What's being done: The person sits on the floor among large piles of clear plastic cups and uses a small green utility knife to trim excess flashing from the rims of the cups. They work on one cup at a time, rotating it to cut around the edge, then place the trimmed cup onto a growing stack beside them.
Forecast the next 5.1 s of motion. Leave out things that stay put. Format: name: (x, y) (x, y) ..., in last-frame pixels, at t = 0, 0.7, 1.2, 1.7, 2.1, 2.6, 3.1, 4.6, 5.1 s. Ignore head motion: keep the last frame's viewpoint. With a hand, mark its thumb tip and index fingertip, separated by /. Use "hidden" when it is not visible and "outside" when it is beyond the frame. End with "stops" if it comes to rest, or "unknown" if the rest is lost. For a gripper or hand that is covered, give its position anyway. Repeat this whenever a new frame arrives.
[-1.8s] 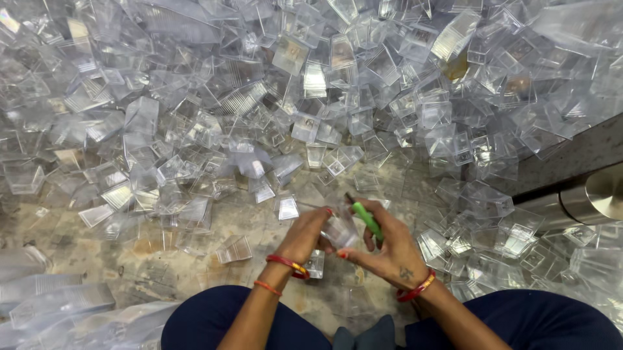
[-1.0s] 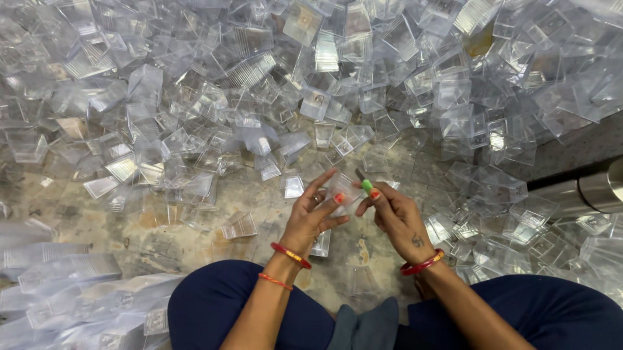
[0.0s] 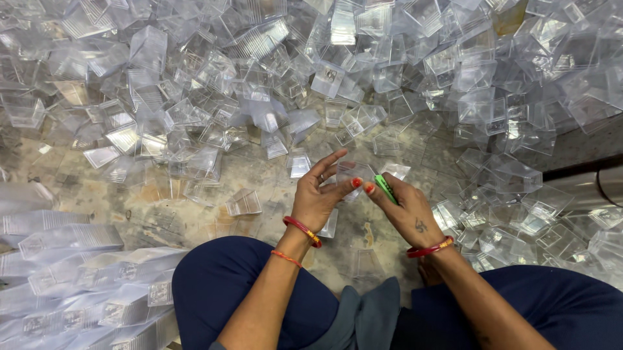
green utility knife: (386, 188) (384, 187) (388, 187) (424, 136) (398, 140) (403, 183) (381, 201) (383, 194) (385, 185)
nested clear plastic cups: (352, 180) (352, 173) (358, 173) (329, 176) (339, 177) (359, 192) (351, 200) (354, 190) (358, 181)
clear plastic cup: (387, 146) (387, 146) (387, 146) (387, 146) (365, 151) (373, 183) hidden hidden hidden
left hand: (357, 183)/(346, 151) (359, 186)/(345, 148) (362, 187)/(350, 147) (318, 154)/(330, 151) (353, 172)/(343, 152) (366, 182)/(369, 172) (334, 162)/(354, 179) (341, 169)/(357, 159) (350, 166)/(355, 156)
right hand: (369, 186)/(381, 198) (372, 185)/(376, 207) (375, 187)/(377, 193) (400, 135)/(410, 137) (377, 144)/(375, 139) (386, 191)/(377, 186) (359, 222)/(377, 213) (363, 196)/(366, 207) (372, 187)/(384, 208)

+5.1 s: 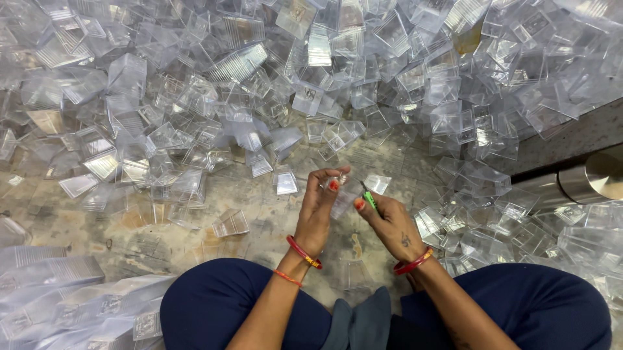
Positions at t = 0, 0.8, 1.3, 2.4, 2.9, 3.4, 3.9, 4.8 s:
green utility knife: (369, 198) (368, 205) (374, 114) (375, 201) (382, 211) (368, 201) (370, 208) (363, 212)
nested clear plastic cups: (344, 196) (338, 192) (320, 202) (324, 198) (309, 198) (339, 207) (340, 214) (336, 209)
clear plastic cup: hidden (380, 119) (362, 101) (337, 194) hidden hidden hidden hidden
left hand: (335, 183)/(339, 173) (331, 185)/(331, 168) (305, 176)/(321, 180) (343, 199)/(334, 173) (298, 172)/(306, 167) (339, 185)/(348, 177) (325, 182)/(340, 190) (308, 183)/(335, 192)
right hand: (357, 201)/(370, 220) (359, 205)/(376, 228) (365, 121)/(378, 94) (363, 212)/(357, 180) (363, 222)/(358, 198) (377, 206)/(357, 191) (351, 233)/(371, 223) (341, 228)/(369, 230)

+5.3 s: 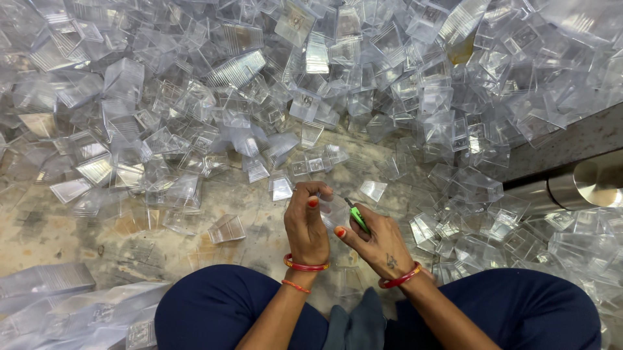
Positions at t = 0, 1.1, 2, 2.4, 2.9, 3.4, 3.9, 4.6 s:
green utility knife: (358, 218) (365, 211) (359, 219) (387, 160) (365, 182) (355, 192) (344, 203) (348, 201)
nested clear plastic cups: (333, 214) (340, 206) (336, 202) (315, 204) (329, 203) (313, 200) (314, 198) (321, 206)
clear plastic cup: (400, 163) (400, 163) (400, 163) (385, 153) (329, 190) hidden hidden hidden
left hand: (311, 197)/(327, 192) (325, 190)/(335, 189) (330, 190)/(332, 180) (304, 182)/(313, 183) (341, 195)/(326, 172) (296, 175)/(310, 172) (299, 180)/(305, 178) (303, 180)/(313, 186)
right hand: (337, 229)/(364, 234) (343, 220)/(369, 231) (347, 215)/(359, 239) (397, 172)/(391, 158) (350, 190)/(342, 186) (350, 185)/(344, 203) (324, 213)/(348, 221) (329, 229)/(343, 189)

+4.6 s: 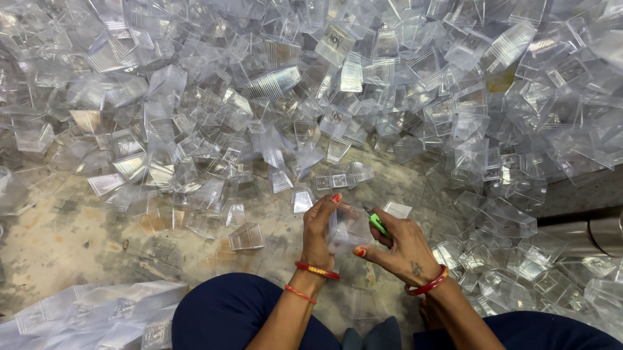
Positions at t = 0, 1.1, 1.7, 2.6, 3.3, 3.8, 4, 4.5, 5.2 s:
green utility knife: (378, 225) (347, 183) (291, 135) (399, 258) (400, 243) (391, 256) (387, 257) (388, 246) (392, 183)
nested clear plastic cups: (349, 227) (290, 213) (263, 228) (329, 248) (352, 255) (358, 252) (357, 252) (334, 245) (323, 245)
short stack of clear cups: (270, 146) (270, 146) (292, 158) hidden hidden hidden hidden hidden hidden
clear plastic cup: hidden hidden hidden (361, 176) (361, 176) (361, 176) (361, 176) (361, 176) (373, 190)
left hand: (334, 199)/(343, 207) (258, 201)/(275, 196) (243, 204)/(260, 201) (297, 225)/(319, 203) (324, 223)/(350, 210) (333, 234)/(357, 217) (336, 234)/(355, 215) (308, 214)/(325, 203) (305, 211)/(320, 204)
right hand: (357, 253)/(372, 212) (328, 191)/(335, 190) (280, 148)/(273, 131) (406, 249)/(378, 233) (396, 247)/(386, 259) (376, 259)/(374, 265) (375, 255)/(376, 275) (376, 247)/(376, 262) (369, 185)/(384, 164)

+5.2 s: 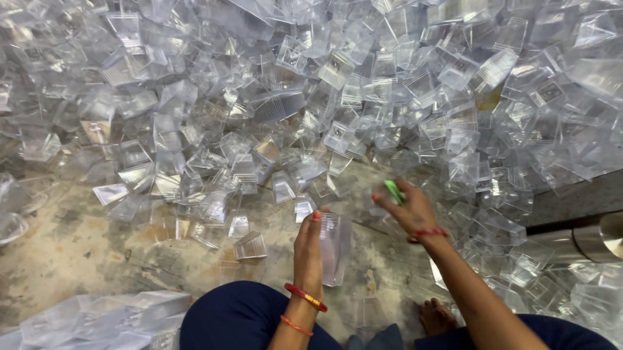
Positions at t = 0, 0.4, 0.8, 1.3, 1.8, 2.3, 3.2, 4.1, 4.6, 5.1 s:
green utility knife: (394, 192) (370, 193) (348, 194) (379, 224) (285, 178) (302, 181) (437, 241) (437, 229) (423, 243) (401, 296)
nested clear plastic cups: (333, 249) (355, 255) (305, 239) (355, 257) (299, 239) (304, 240) (393, 264) (388, 242) (380, 246) (387, 255)
clear plastic cup: (375, 199) (366, 235) hidden hidden hidden hidden hidden hidden hidden hidden
clear plastic cup: (345, 193) (345, 193) (347, 205) (364, 232) hidden hidden hidden hidden hidden hidden
left hand: (316, 217)/(329, 210) (358, 244)/(351, 218) (284, 221)/(292, 212) (355, 247)/(346, 218) (268, 224)/(272, 213) (278, 224)/(281, 209) (402, 306)/(393, 239) (397, 264)/(365, 210) (401, 274)/(356, 212) (398, 274)/(367, 220)
right hand: (373, 193)/(386, 174) (383, 236)/(366, 237) (345, 204)/(349, 186) (366, 226)/(370, 240) (300, 180)/(279, 167) (309, 183)/(299, 170) (416, 242)/(414, 227) (431, 228)/(413, 211) (399, 245)/(408, 215) (397, 263)/(389, 261)

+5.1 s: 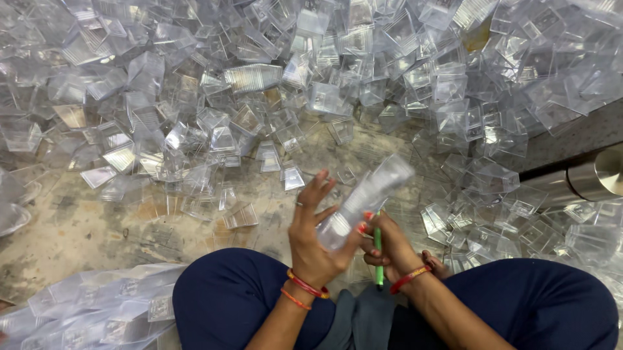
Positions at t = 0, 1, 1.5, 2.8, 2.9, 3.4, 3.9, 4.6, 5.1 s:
green utility knife: (378, 248) (374, 273) (396, 127) (430, 237) (429, 237) (418, 236) (421, 225) (423, 233) (403, 229)
nested clear plastic cups: (356, 209) (348, 247) (315, 229) (376, 258) (376, 257) (376, 252) (373, 246) (360, 249) (340, 243)
clear plastic cup: hidden (374, 130) (364, 119) hidden hidden hidden hidden hidden hidden
left hand: (359, 225)/(323, 173) (358, 275)/(340, 231) (310, 219)/(316, 205) (373, 284)/(362, 244) (374, 283)/(361, 243) (367, 280)/(372, 231) (364, 276)/(375, 222) (355, 271)/(367, 219) (336, 263)/(336, 211)
right hand: (372, 216)/(367, 216) (352, 271)/(351, 236) (372, 115)/(387, 113) (415, 251)/(411, 253) (419, 251)/(409, 251) (393, 242)/(388, 240) (396, 232)/(392, 233) (398, 237)/(389, 233) (379, 231)/(370, 225)

